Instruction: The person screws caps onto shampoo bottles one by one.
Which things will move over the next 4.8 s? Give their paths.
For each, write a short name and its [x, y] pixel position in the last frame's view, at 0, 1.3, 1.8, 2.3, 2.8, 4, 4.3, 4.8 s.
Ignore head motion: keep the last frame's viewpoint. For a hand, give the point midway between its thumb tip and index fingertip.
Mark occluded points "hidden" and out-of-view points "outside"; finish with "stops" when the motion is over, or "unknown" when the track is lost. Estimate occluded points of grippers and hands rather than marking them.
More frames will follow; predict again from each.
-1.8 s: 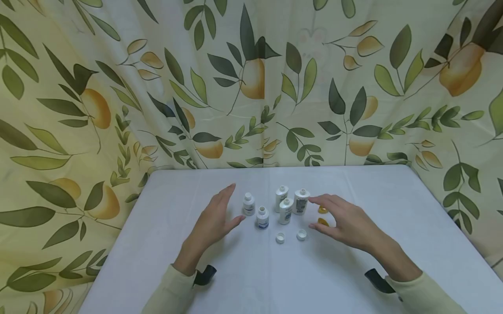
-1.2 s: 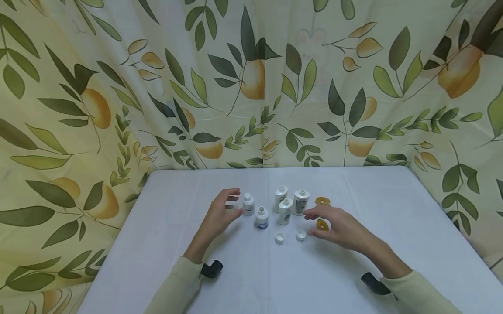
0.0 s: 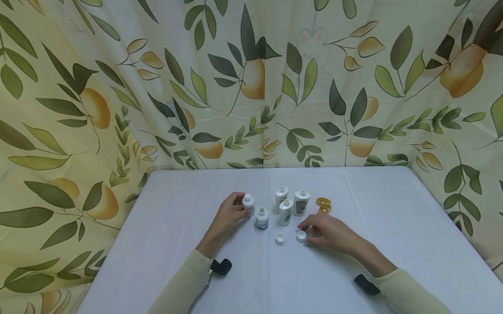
small white bottle with pale label: [248, 205] [239, 197] [235, 194] [236, 193] [239, 195] [255, 199] [261, 201] [270, 200]
white screw cap: [301, 235] [300, 230] [300, 222] [299, 216] [299, 209] [292, 190] [287, 186] [281, 185]
left hand: [258, 204] [251, 198] [248, 196] [247, 194] [249, 195] [265, 200] [271, 202] [279, 202]
right hand: [311, 235] [308, 230] [308, 223] [308, 218] [306, 207] [301, 190] [297, 187] [290, 183]

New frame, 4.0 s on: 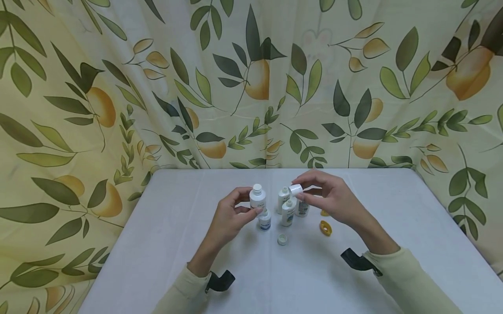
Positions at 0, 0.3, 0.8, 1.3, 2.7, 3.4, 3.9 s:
small white bottle with pale label: [258, 199] [265, 201] [273, 201] stops
white screw cap: [296, 190] [290, 187] [284, 185] [280, 185] stops
left hand: [268, 200] [274, 202] [282, 202] [285, 201] stops
right hand: [305, 191] [301, 188] [294, 183] [290, 185] [287, 184] [283, 185] [287, 184]

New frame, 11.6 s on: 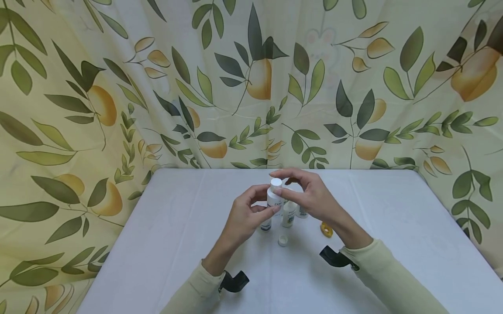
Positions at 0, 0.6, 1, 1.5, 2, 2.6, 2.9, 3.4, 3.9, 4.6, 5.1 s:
small white bottle with pale label: [275, 198] [275, 198] [272, 197] [270, 199] [267, 201] [262, 204] [260, 206] [251, 210] [244, 214] [233, 220] [230, 223]
white screw cap: [276, 183] [276, 184] [274, 184] [273, 186] [269, 190] [263, 194] [259, 196] [251, 201] [244, 207] [233, 214] [229, 215]
left hand: [285, 198] [286, 198] [284, 197] [282, 199] [278, 200] [274, 203] [272, 203] [263, 207] [255, 212] [244, 219] [241, 221]
right hand: [283, 185] [282, 187] [279, 186] [280, 187] [276, 192] [270, 197] [266, 198] [257, 202] [251, 207] [241, 216] [237, 217]

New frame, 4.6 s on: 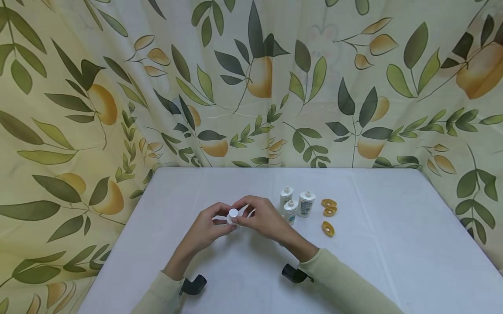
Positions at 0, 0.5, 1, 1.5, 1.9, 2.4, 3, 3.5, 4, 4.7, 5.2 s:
small white bottle with pale label: [233, 220] [230, 222] [227, 226] stops
white screw cap: [233, 214] [229, 214] [226, 216] stops
left hand: [245, 219] [241, 221] [238, 222] [237, 224] [238, 220] [244, 209] [255, 202] [268, 203] [277, 207] [277, 214] [276, 219]
right hand: [241, 215] [237, 216] [235, 217] [233, 218] [236, 217] [248, 213] [269, 215] [281, 224] [289, 232] [293, 236] [291, 239]

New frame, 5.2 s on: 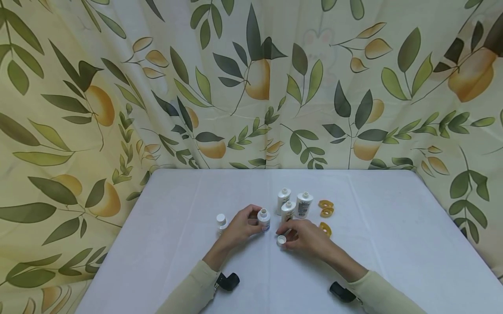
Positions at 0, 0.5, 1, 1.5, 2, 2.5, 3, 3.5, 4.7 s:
small white bottle with blue label: [264, 219] [264, 219] [264, 218] [264, 215] [264, 210] [263, 202] [257, 193] [259, 190] [270, 192]
white screw cap: [281, 241] [281, 241] [281, 239] [282, 230] [284, 219] [286, 206] [285, 194] [285, 187] [286, 175]
left hand: [274, 221] [275, 220] [275, 219] [275, 215] [276, 210] [275, 202] [269, 192] [269, 188] [280, 192]
right hand: [289, 240] [289, 241] [290, 239] [289, 231] [290, 218] [293, 205] [293, 193] [295, 188] [295, 175]

